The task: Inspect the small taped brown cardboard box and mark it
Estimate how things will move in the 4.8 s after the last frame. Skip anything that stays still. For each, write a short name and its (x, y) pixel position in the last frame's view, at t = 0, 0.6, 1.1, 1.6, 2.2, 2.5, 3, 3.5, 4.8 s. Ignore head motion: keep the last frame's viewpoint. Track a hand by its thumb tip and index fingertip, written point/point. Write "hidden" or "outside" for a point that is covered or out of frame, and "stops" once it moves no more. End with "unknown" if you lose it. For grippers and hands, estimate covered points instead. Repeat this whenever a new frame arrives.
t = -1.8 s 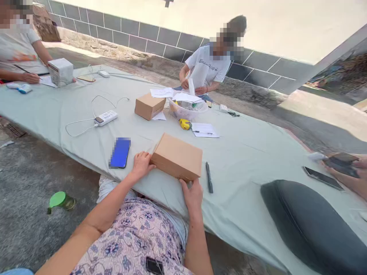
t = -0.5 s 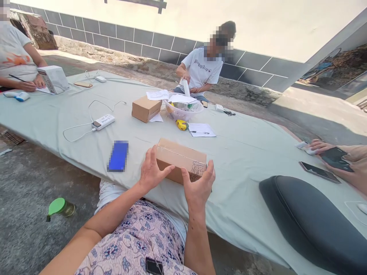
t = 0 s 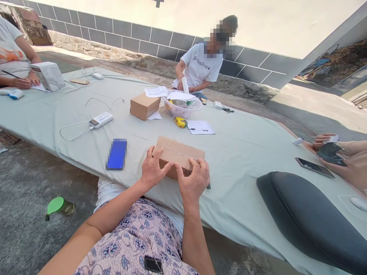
left hand: (171, 162)/(163, 149) (159, 157)/(162, 148) (158, 157)/(152, 143) (153, 166)/(152, 163) (158, 162)/(151, 152) (162, 161)/(148, 144) (169, 165)/(161, 152) (159, 161)/(161, 152) (150, 152)/(152, 148)
right hand: (176, 163)/(189, 159) (197, 169)/(192, 161) (194, 173)/(204, 165) (186, 177)/(187, 177) (189, 175)/(195, 174) (189, 173)/(205, 169) (176, 166)/(195, 159) (193, 174)/(201, 166) (193, 180)/(200, 171)

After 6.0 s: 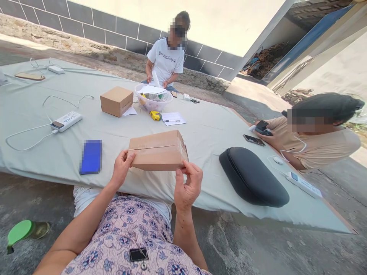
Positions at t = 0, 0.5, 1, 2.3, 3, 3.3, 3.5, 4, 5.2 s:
small taped brown cardboard box: (158, 150) (154, 146) (147, 144) (157, 142) (155, 145) (155, 146) (155, 146) (154, 146) (150, 146)
left hand: (134, 152)/(134, 152) (133, 154)/(133, 142) (145, 161)/(140, 145) (134, 158)/(131, 142) (139, 161)/(135, 148) (135, 168)/(135, 154) (134, 168)/(135, 155) (133, 165)/(134, 155) (141, 170)/(128, 153)
right hand: (179, 170)/(181, 161) (166, 166)/(171, 153) (151, 168)/(153, 155) (166, 165)/(172, 153) (155, 167)/(159, 166) (154, 170)/(158, 170) (155, 170)/(158, 170) (157, 169)/(160, 167) (147, 168)/(160, 164)

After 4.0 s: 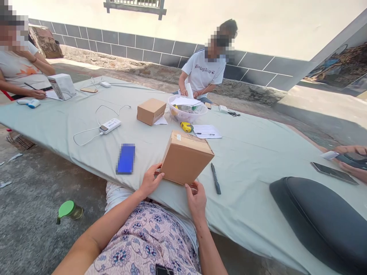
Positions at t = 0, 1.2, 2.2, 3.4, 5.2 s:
small taped brown cardboard box: (186, 158) (182, 157) (190, 154) (184, 152) (181, 146)
left hand: (162, 173)/(163, 164) (170, 180)/(159, 161) (176, 175)/(166, 156) (180, 165)/(168, 148) (176, 161)/(166, 148)
right hand: (187, 184)/(190, 181) (176, 180)/(190, 178) (190, 180)/(195, 176) (187, 172)/(196, 171) unknown

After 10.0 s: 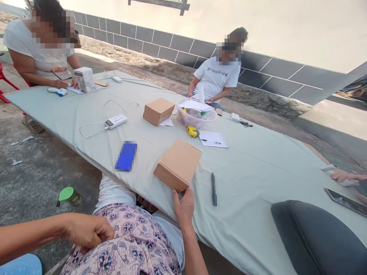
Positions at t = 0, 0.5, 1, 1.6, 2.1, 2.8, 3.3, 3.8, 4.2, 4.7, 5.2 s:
left hand: (96, 258)/(98, 253) (127, 213)/(128, 212) (103, 245)/(99, 241) (106, 243)/(99, 241) (104, 240)/(95, 233) (136, 178)/(138, 177) (167, 176)/(165, 157) (163, 180)/(165, 158) (161, 179)/(162, 156) (178, 170)/(169, 150) (171, 170)/(166, 153)
right hand: (176, 189)/(181, 185) (176, 190)/(182, 185) (176, 190)/(181, 184) (176, 190)/(181, 184) (176, 189)/(181, 184) (175, 189)/(181, 181) (175, 188)/(183, 183) (172, 185)/(186, 183) (181, 192)/(188, 182) (183, 174)/(198, 169) (191, 183)/(197, 174)

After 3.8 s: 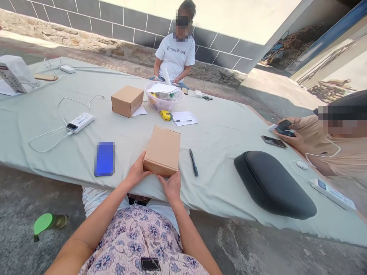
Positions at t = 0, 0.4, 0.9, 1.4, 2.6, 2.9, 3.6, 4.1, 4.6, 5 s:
small taped brown cardboard box: (162, 151) (161, 152) (163, 150) (163, 151) (170, 155) (171, 153) (167, 153) (155, 151) (167, 157) (167, 157)
left hand: (149, 172)/(146, 150) (148, 172)/(143, 150) (161, 160)/(148, 142) (155, 162)/(146, 147) (153, 165)/(144, 149) (164, 150)/(151, 135) (157, 151)/(149, 137) (133, 147)/(133, 139) (139, 156)/(142, 152) (151, 155)/(146, 143)
right hand: (159, 174)/(171, 167) (169, 177)/(172, 166) (166, 162)/(178, 153) (175, 167)/(178, 157) (180, 169)/(189, 158) (183, 158)/(193, 147) (174, 173)/(174, 163) (175, 173)/(180, 163) (184, 171)/(189, 162) (190, 172)/(187, 162)

